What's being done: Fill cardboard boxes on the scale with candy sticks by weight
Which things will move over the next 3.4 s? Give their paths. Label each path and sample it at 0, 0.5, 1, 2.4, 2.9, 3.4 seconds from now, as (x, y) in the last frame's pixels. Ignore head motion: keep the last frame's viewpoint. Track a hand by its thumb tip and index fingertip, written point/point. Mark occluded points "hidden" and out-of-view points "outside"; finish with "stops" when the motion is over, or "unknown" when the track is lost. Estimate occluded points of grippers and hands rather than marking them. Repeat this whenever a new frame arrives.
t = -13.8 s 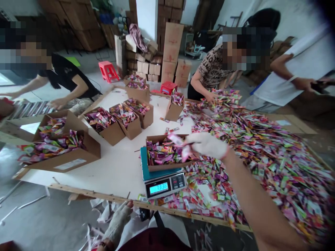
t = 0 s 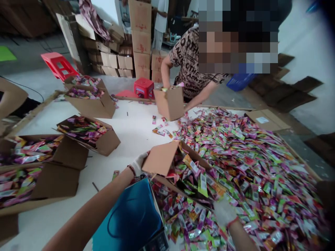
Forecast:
open cardboard box of candy: (178, 171) (124, 228) outside stops
few candy sticks: hidden hidden hidden hidden (144, 228) outside
left hand: (155, 150)/(156, 152) (56, 218)/(55, 224) unknown

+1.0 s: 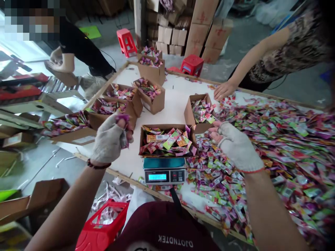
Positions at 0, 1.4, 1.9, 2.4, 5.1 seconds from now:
open cardboard box of candy: (200, 114) (200, 114) (200, 114) (200, 114) (198, 121)
right hand: (211, 133)/(209, 126) (208, 168)/(204, 161) (204, 172)/(199, 163) (201, 171)/(197, 165) unknown

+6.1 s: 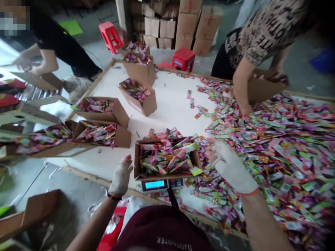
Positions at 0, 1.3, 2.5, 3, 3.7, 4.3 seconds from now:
left hand: (126, 158)/(130, 157) (127, 180)/(130, 176) (125, 184)/(128, 180) (124, 187)/(127, 182) (131, 185)/(132, 179) (131, 185)/(132, 180)

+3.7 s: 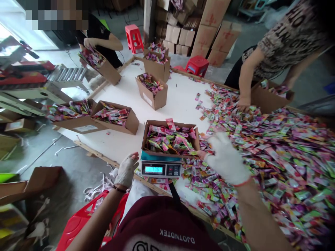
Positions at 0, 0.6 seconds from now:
right hand: (200, 148)/(204, 139) (248, 152)/(249, 156)

